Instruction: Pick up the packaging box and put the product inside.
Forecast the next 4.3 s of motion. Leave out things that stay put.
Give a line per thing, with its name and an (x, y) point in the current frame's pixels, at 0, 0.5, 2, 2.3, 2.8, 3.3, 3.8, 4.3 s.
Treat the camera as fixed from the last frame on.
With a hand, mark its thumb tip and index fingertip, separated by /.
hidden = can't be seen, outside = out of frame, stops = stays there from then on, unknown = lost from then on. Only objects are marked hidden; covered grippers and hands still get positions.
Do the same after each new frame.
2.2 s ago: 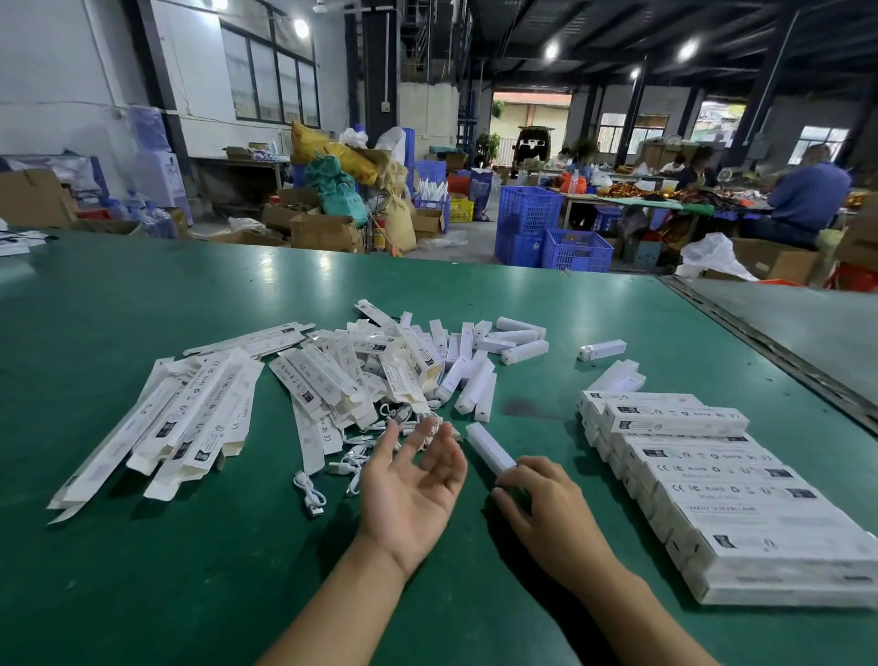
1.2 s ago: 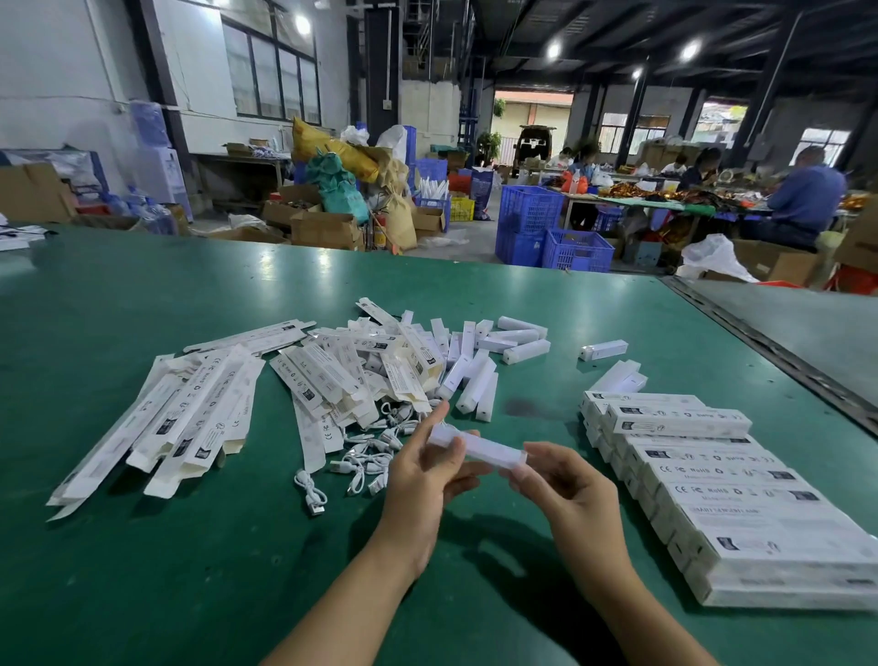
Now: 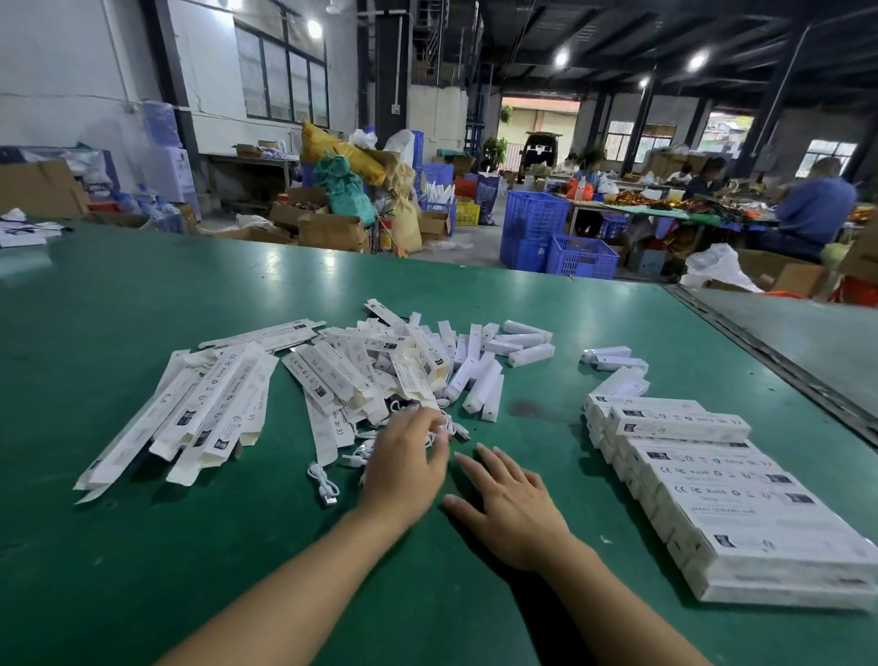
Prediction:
long white packaging box: (222, 412) (228, 396) (454, 444) (441, 460) (505, 436) (502, 430) (494, 421) (477, 417)
left hand: (441, 431)/(445, 422) (270, 423)/(253, 390) (450, 407)/(462, 409) (419, 407)/(437, 406) (489, 446)/(473, 402) (535, 497)/(522, 432) (506, 470)/(505, 431) (488, 455)/(493, 431)
right hand: (446, 496)/(456, 449) (460, 475)/(458, 460) (460, 494)/(467, 478) (457, 500)/(459, 487) (511, 455)/(502, 460) (536, 447)/(498, 463) (499, 479)/(512, 476) (492, 505)/(482, 476)

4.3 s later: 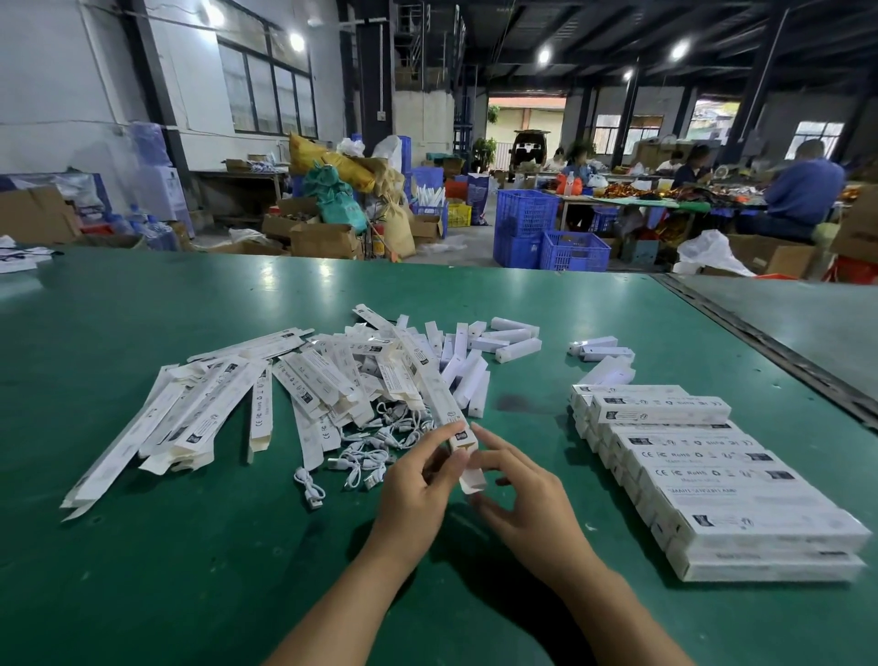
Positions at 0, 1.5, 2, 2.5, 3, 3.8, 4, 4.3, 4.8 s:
long white packaging box: (444, 411) (463, 415) (453, 412) (469, 422) (460, 441) (398, 428) (395, 428) (383, 428) (366, 427)
small white light bar: (479, 393) (479, 393) (479, 393) (479, 393) (479, 393) (479, 393) (482, 394) (501, 419) (497, 430)
left hand: (466, 449)/(470, 425) (486, 466)/(487, 437) (494, 474)/(484, 434) (496, 487)/(491, 454) (400, 426)/(442, 420) (414, 420)/(414, 434) (402, 415)/(411, 435) (390, 413)/(400, 439) (374, 413)/(387, 432)
right hand: (472, 498)/(461, 470) (485, 472)/(486, 458) (483, 472)/(482, 466) (476, 471)/(493, 454) (495, 473)/(497, 444) (460, 426)/(468, 392) (471, 421)/(480, 411) (524, 430)/(525, 428) (520, 458)/(527, 439)

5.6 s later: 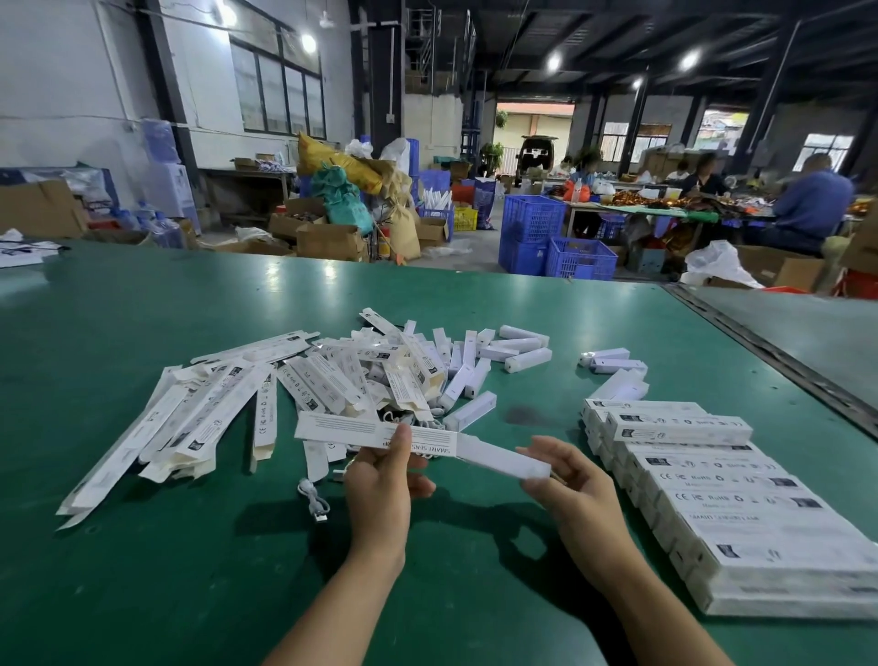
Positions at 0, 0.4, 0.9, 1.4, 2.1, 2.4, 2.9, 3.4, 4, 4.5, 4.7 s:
long white packaging box: (377, 435) (408, 439) (430, 448) (445, 459) (313, 433) (310, 431) (313, 431) (352, 427) (389, 431) (405, 435) (408, 438)
coiled white USB cable: hidden hidden hidden (379, 488) (381, 484) (380, 487) (405, 493) (475, 494) (480, 452) hidden hidden
left hand: (401, 426)/(410, 450) (431, 436)/(438, 447) (464, 450)/(463, 441) (486, 464)/(480, 454) (328, 407)/(352, 416) (332, 407)/(349, 416) (337, 406)/(353, 419) (372, 415)/(389, 441) (403, 423)/(414, 440) (423, 433)/(429, 438) (431, 438)/(435, 442)
right hand: (520, 486)/(527, 448) (521, 482)/(529, 436) (511, 469)/(514, 455) (516, 469)/(500, 435) (401, 546)/(366, 488) (370, 572)/(361, 491) (387, 537)/(386, 498) (448, 498)/(466, 471) (480, 463)/(490, 426) (468, 471)/(481, 449) (473, 471)/(486, 453)

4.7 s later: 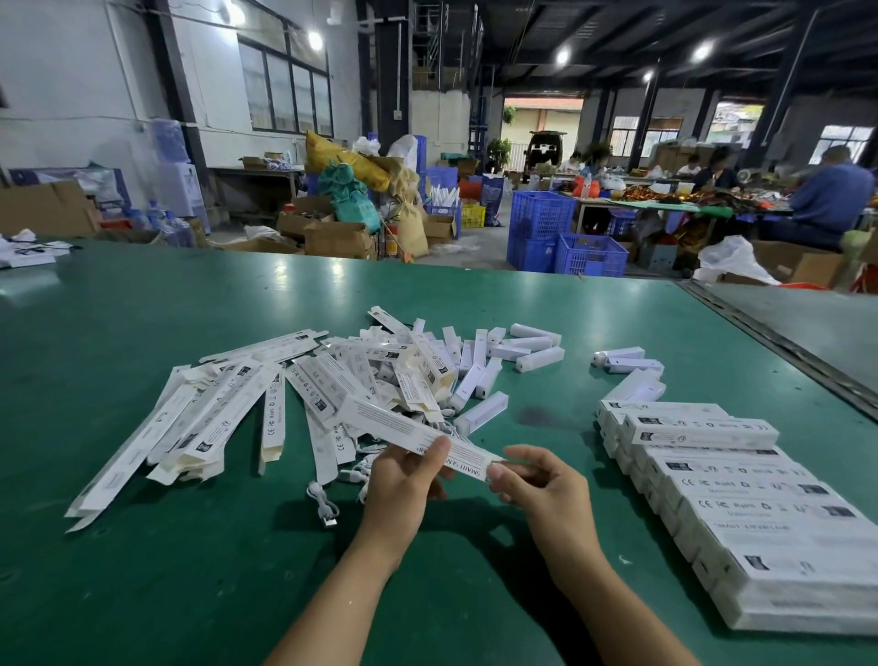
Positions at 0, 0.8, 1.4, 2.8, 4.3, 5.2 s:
long white packaging box: (420, 439) (430, 429) (465, 420) (459, 424) (499, 448) (664, 452)
left hand: (443, 439)/(448, 443) (433, 433)/(451, 465) (482, 474)/(477, 413) (461, 449)/(479, 430) (435, 445)/(468, 444) (477, 482)/(483, 456)
right hand: (487, 474)/(500, 455) (473, 487)/(480, 483) (490, 465)/(510, 480) (475, 471)/(479, 459) (556, 434)/(542, 426) (611, 445)/(608, 444)

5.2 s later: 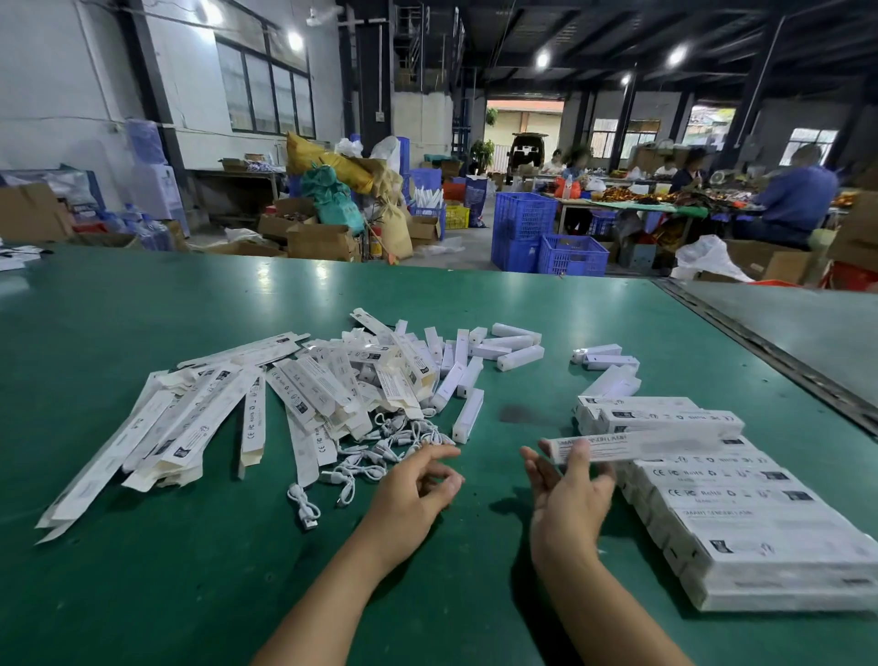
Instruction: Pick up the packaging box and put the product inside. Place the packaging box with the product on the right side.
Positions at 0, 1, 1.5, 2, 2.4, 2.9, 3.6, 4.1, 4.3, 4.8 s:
long white packaging box: (634, 445) (678, 441) (687, 439) stops
long white packaging box: (311, 386) (311, 386) (311, 386) (311, 386) (321, 378) (508, 391) (425, 451) (404, 480) (402, 480) (438, 410)
left hand: (456, 479)/(462, 454) (453, 483)/(462, 473) (437, 474)/(452, 469) (360, 411)/(350, 371) (344, 388)/(340, 383) (505, 449)/(507, 430) (421, 414)/(390, 387) (375, 416)/(398, 415) (371, 416)/(392, 417) (477, 486)/(452, 416)
right hand: (585, 440)/(582, 439) (595, 439)/(588, 438) (599, 438)/(577, 438) (561, 432)/(539, 441) (554, 431)/(532, 443) (521, 421)/(474, 424) (443, 480)/(431, 455) (419, 502)/(415, 509) (418, 502)/(418, 511) (464, 453)/(469, 453)

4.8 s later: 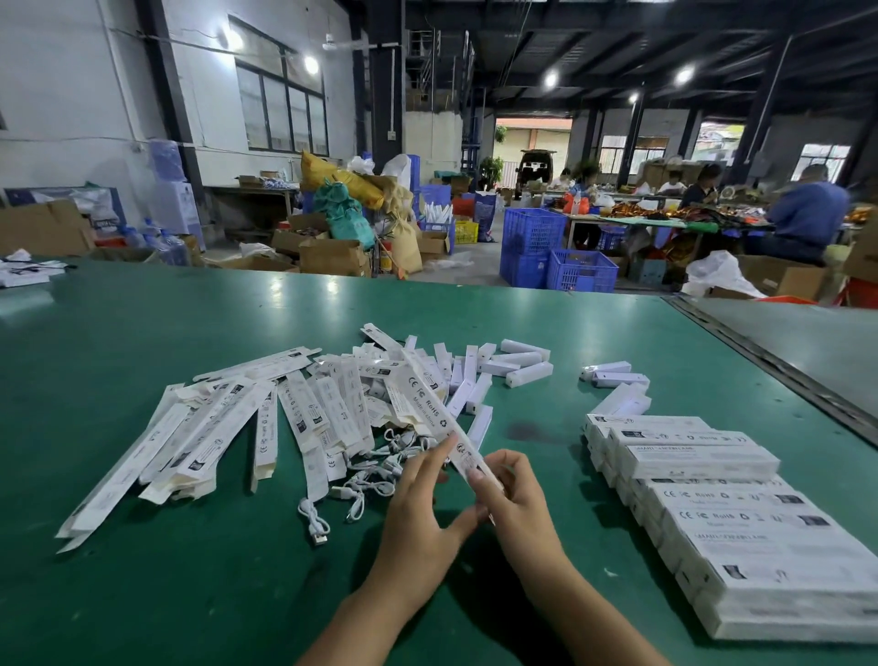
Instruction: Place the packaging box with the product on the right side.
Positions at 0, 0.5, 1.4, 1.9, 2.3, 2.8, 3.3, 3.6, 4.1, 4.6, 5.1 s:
long white packaging box: (447, 430) (435, 424) (433, 438) (430, 437) (433, 428) (464, 445) (423, 455) (413, 441) (349, 441) stops
small white light bar: (479, 427) (479, 427) (479, 427) (479, 427) (479, 427) (479, 427) (479, 427) (479, 427) (477, 428) (494, 438) (496, 466)
left hand: (486, 506)/(461, 435) (464, 484)/(455, 452) (442, 473)/(443, 453) (441, 470)/(449, 449) (457, 484)/(454, 456) (429, 453)/(451, 453) (368, 433)/(408, 431) (443, 472)/(441, 448) (376, 442)/(367, 453) stops
right hand: (472, 472)/(478, 472) (475, 486)/(472, 461) (451, 497)/(448, 464) (462, 484)/(462, 481) (469, 484)/(470, 487) (478, 498)/(474, 447) (458, 507)/(456, 490) (484, 480)/(470, 461) (451, 477)/(459, 438) (484, 467)/(489, 462) (528, 478)/(516, 473)

